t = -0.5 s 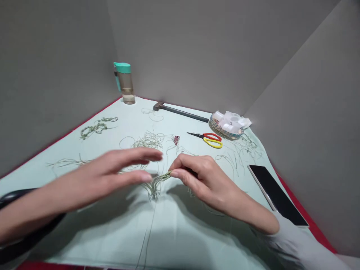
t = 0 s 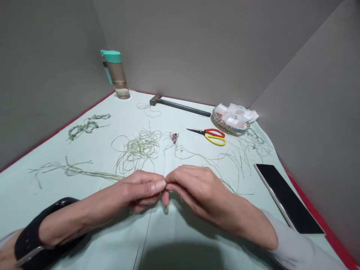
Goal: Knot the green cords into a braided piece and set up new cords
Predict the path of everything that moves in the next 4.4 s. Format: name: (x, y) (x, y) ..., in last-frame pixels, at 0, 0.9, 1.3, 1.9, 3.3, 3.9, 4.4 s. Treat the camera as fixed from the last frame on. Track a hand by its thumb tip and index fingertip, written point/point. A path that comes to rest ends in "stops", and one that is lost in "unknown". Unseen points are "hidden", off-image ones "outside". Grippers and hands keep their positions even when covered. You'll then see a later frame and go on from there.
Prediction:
long bundle of green cords: (166, 187) (188, 230) (152, 210) (152, 209) (150, 186) (150, 188) (151, 192)
loose tangled green cords: (141, 149) (141, 149) (141, 149) (128, 145) (127, 141) (111, 128) (109, 131)
right hand: (171, 187)/(169, 196) (240, 175)/(237, 179) unknown

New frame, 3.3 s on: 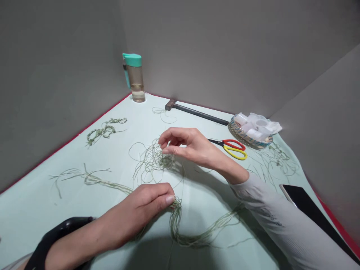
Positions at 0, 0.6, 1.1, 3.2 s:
long bundle of green cords: (176, 207) (176, 209) (177, 214) (187, 214)
loose tangled green cords: (157, 158) (152, 153) (151, 157) hidden
left hand: (179, 193)/(162, 209) (180, 196)/(162, 210) (182, 203)/(164, 218) (194, 191)/(183, 196)
right hand: (160, 152)/(161, 149) (162, 129)/(164, 122) (165, 130)/(169, 125) (235, 237)/(218, 210)

